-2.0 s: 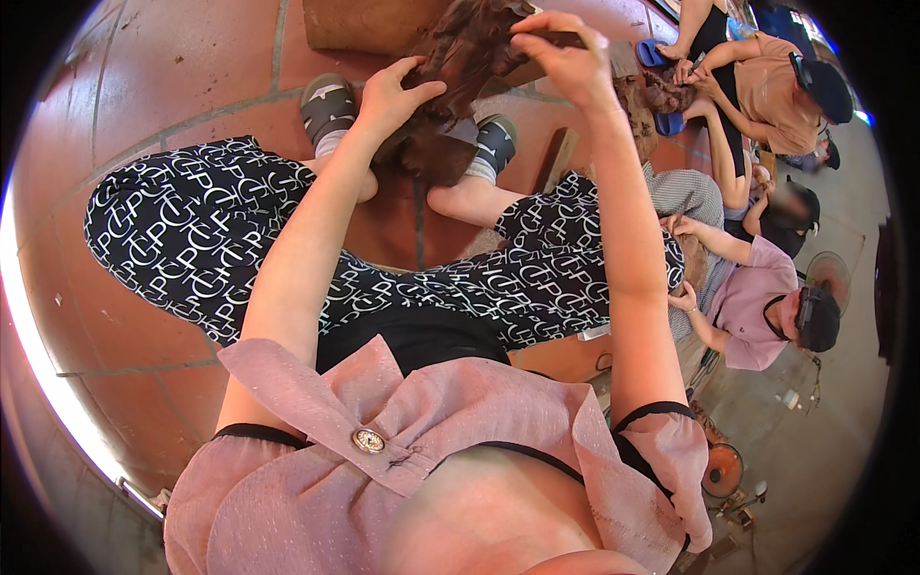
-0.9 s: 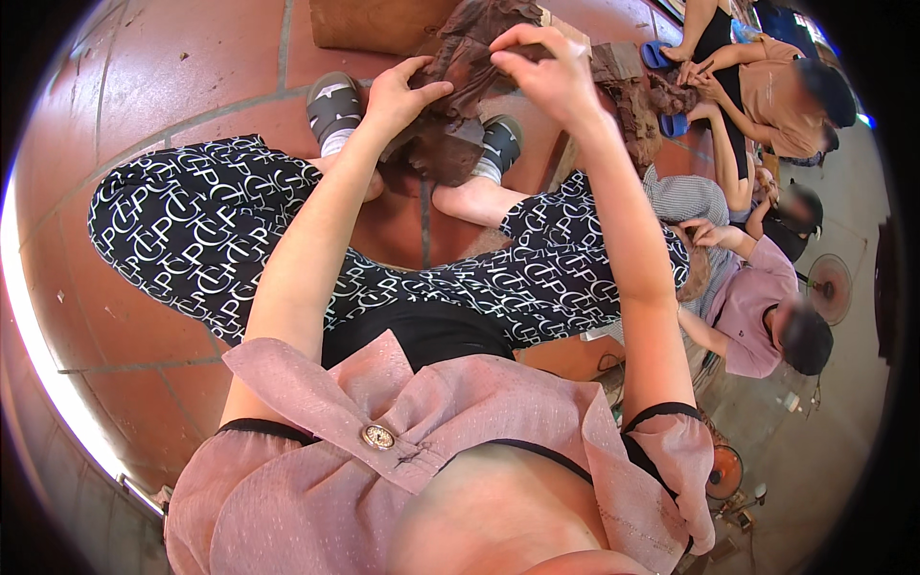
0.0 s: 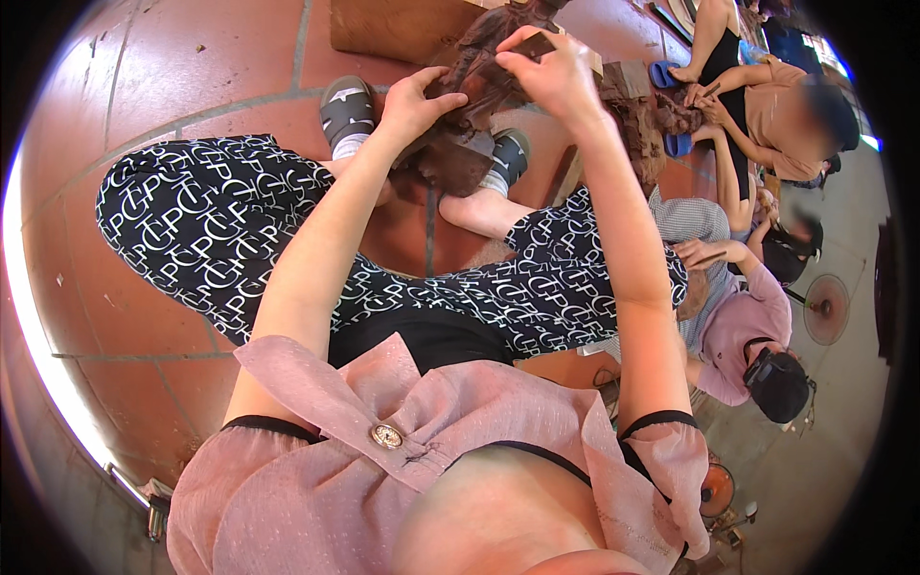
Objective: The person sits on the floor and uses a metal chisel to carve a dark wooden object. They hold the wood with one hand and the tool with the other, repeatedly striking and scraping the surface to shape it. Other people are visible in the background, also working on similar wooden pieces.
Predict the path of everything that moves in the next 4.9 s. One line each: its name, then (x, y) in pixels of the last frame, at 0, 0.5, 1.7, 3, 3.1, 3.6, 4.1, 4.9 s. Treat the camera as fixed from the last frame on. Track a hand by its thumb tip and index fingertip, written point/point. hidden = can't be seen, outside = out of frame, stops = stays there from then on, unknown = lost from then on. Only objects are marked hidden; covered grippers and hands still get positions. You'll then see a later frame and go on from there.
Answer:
flat metal chisel: (532, 47) (560, 32) (520, 46) (518, 48) (527, 40) (540, 39) (510, 54) (541, 38)

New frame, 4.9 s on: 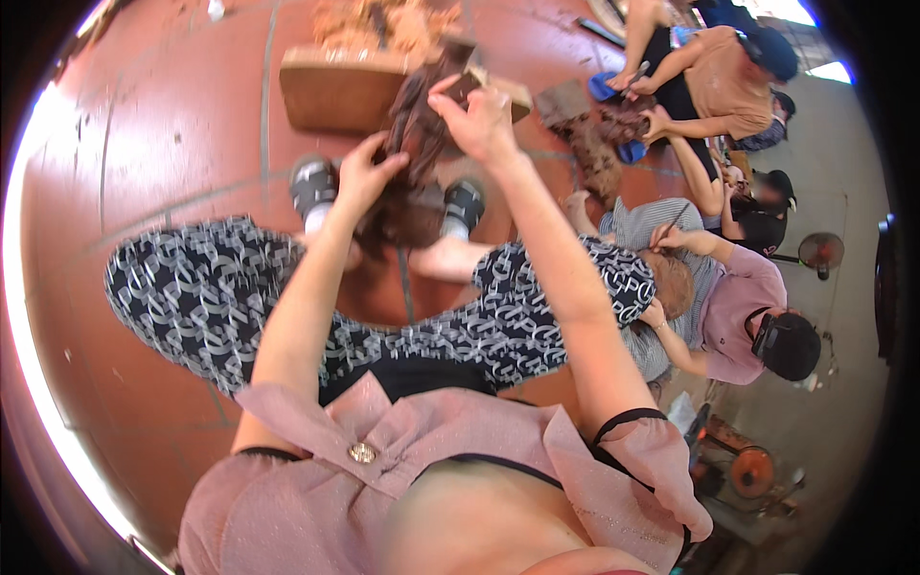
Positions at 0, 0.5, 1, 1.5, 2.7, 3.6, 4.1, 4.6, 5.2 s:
flat metal chisel: (460, 89) (484, 114) (478, 104) (482, 88) (520, 139) (439, 163) (429, 180) (427, 180) (424, 168)
left hand: (404, 159)/(391, 137) (421, 152)/(392, 132) (432, 145)/(390, 135) (431, 153)/(388, 133) (402, 162)/(374, 142) (443, 179)/(447, 164) (435, 188)/(433, 153) (419, 188)/(412, 158) (454, 180)/(426, 141)
right hand: (430, 104)/(434, 102) (457, 119)/(457, 110) (448, 110)/(452, 104) (443, 109)/(445, 107) (496, 138)/(503, 129) (432, 156)/(436, 148) (429, 170)/(429, 164) (422, 170)/(427, 163) (431, 150)/(434, 144)

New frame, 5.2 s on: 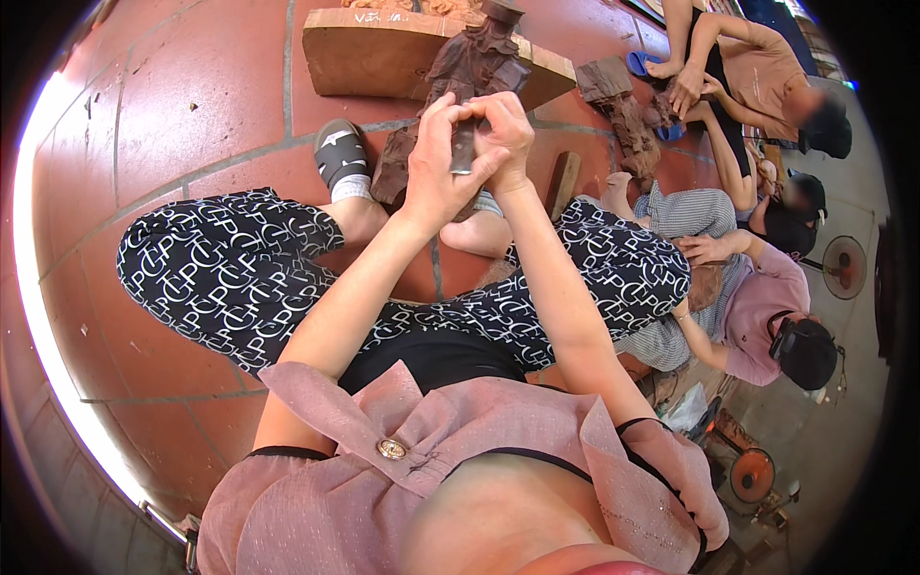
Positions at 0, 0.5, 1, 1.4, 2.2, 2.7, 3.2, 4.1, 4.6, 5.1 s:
flat metal chisel: (463, 138) (444, 145) (438, 159) (442, 151) (445, 154) (449, 144) (442, 151) (437, 156) (424, 132) (428, 96)
left hand: (495, 153)/(466, 110) (463, 146)/(465, 127) (455, 160)/(457, 141) (458, 155)/(459, 138) (456, 165)/(460, 147) (463, 150)/(464, 130) (456, 155)/(458, 136) (453, 161)/(456, 145) (440, 136)/(441, 112) (439, 105)/(441, 95)
right hand: (470, 119)/(474, 113) (461, 127)/(465, 116) (456, 141)/(459, 131) (458, 134)/(461, 124) (457, 141)/(460, 131) (465, 127)/(467, 117) (462, 134)/(462, 124) (460, 142)/(459, 132) (452, 100)/(431, 112) (447, 74)/(439, 90)

